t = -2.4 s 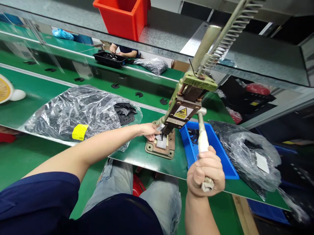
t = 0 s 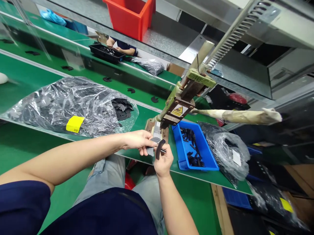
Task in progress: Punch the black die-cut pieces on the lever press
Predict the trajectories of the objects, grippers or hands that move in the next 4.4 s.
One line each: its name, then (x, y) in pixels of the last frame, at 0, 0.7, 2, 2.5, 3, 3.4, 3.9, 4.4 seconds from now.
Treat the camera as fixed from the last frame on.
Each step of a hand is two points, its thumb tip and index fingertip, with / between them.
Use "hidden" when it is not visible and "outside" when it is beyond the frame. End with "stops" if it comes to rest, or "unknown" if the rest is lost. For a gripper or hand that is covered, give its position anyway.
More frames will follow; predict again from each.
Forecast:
small black plastic strip: hidden hidden hidden (192, 152) (193, 145) (159, 154) (155, 160) (153, 161)
left hand: (162, 145)/(153, 146) (159, 147)/(153, 142) (140, 143)/(136, 149) unknown
right hand: (156, 147)/(156, 149) (159, 155)/(157, 151) (193, 146)/(195, 142) (188, 153)/(187, 152) (199, 148)/(198, 143) (163, 159)/(161, 155) (158, 164)/(157, 159) (157, 164)/(155, 160)

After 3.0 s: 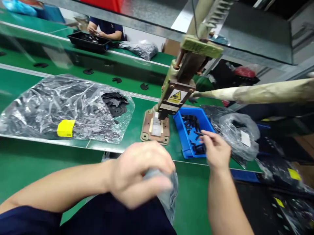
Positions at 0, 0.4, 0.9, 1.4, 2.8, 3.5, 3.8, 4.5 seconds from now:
small black plastic strip: (199, 134) (163, 149) (160, 155) (157, 157) hidden (111, 191) (103, 206) (135, 181)
left hand: (160, 176)/(163, 163) (161, 150)/(162, 149) (154, 156)/(155, 150) (156, 154)/(153, 155) (129, 165)/(128, 176) (121, 148)/(130, 159) (111, 153)/(130, 159) (137, 182)/(140, 172)
right hand: (206, 136)/(204, 131) (166, 153)/(163, 149) (161, 158)/(160, 154) (160, 158)/(157, 155) (150, 176)/(147, 176) (124, 191)/(124, 180) (128, 188)/(125, 182) (145, 181)/(150, 177)

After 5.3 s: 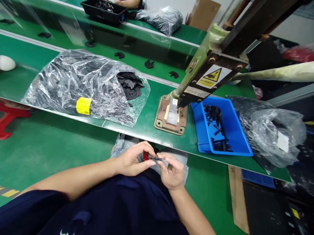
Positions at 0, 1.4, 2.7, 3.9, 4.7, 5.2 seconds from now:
tape-wrapped press lever: (285, 73) (272, 106) (233, 117) (235, 117) stops
small black plastic strip: (155, 159) (176, 108) (180, 108) (180, 108) hidden hidden
black notched die-cut disc: hidden hidden (145, 83) (173, 109) (176, 111) (176, 111)
black notched die-cut disc: hidden hidden hidden hidden (145, 88) (150, 100)
left hand: (152, 163)/(154, 156) (171, 111)/(175, 113) (142, 86)/(143, 86) (177, 110)/(174, 109) (141, 93)/(146, 89) (147, 101)/(151, 100)
right hand: (160, 162)/(166, 159) outside/(297, 137) (227, 142)/(224, 150) (230, 145)/(224, 150) (228, 141)/(224, 149) (229, 144)/(224, 149)

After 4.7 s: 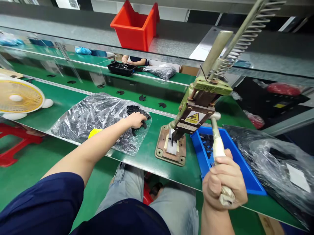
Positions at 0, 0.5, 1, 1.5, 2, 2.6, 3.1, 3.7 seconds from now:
tape-wrapped press lever: (218, 148) (217, 149) (217, 148) (218, 149) (223, 150) (273, 124) stops
black notched die-cut disc: (172, 140) (172, 140) (172, 140) (172, 140) (172, 140) (170, 151) (168, 159) (168, 162)
black notched die-cut disc: (146, 120) (149, 130) (162, 137) (166, 139) (167, 141) (162, 150) (161, 157) (164, 166)
left hand: (142, 124)/(146, 121) (147, 131)/(150, 130) (165, 135)/(160, 137) (169, 138)/(165, 138) (171, 139)/(166, 140) (166, 151)/(158, 150) (168, 157)/(160, 156) (169, 159)/(160, 158)
right hand: (212, 172)/(213, 180) (213, 175)/(213, 181) (212, 175)/(213, 181) (213, 174)/(213, 183) (225, 175)/(227, 175) (168, 159)/(170, 154) (168, 163)/(166, 159) (170, 170)/(166, 166)

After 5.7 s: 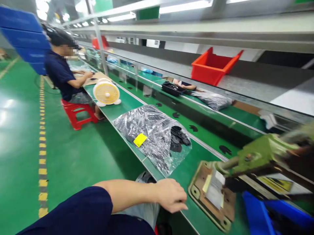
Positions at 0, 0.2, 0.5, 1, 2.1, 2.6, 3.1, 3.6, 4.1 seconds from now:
small black plastic strip: hidden outside outside outside (228, 192) (234, 196) (234, 196) (234, 196) hidden
black notched die-cut disc: hidden hidden hidden hidden hidden (180, 139) (191, 160) (210, 183) (212, 188)
left hand: (187, 215)/(181, 204) (193, 211)/(190, 205) outside outside (213, 187)/(216, 190) (179, 140)/(180, 138) (195, 159)/(193, 159) (216, 185)/(206, 180) (217, 190)/(212, 186)

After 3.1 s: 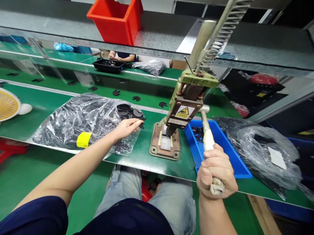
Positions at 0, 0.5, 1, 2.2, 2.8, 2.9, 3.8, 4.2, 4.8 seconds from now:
black notched die-cut disc: (140, 125) (160, 134) (163, 136) stops
black notched die-cut disc: hidden hidden hidden (140, 116) (159, 133) (160, 133) (160, 133) stops
left hand: (142, 123)/(143, 123) (163, 133)/(157, 133) (167, 136)/(164, 135) (141, 115)/(141, 116) (163, 133)/(159, 134) (163, 132)/(160, 133) stops

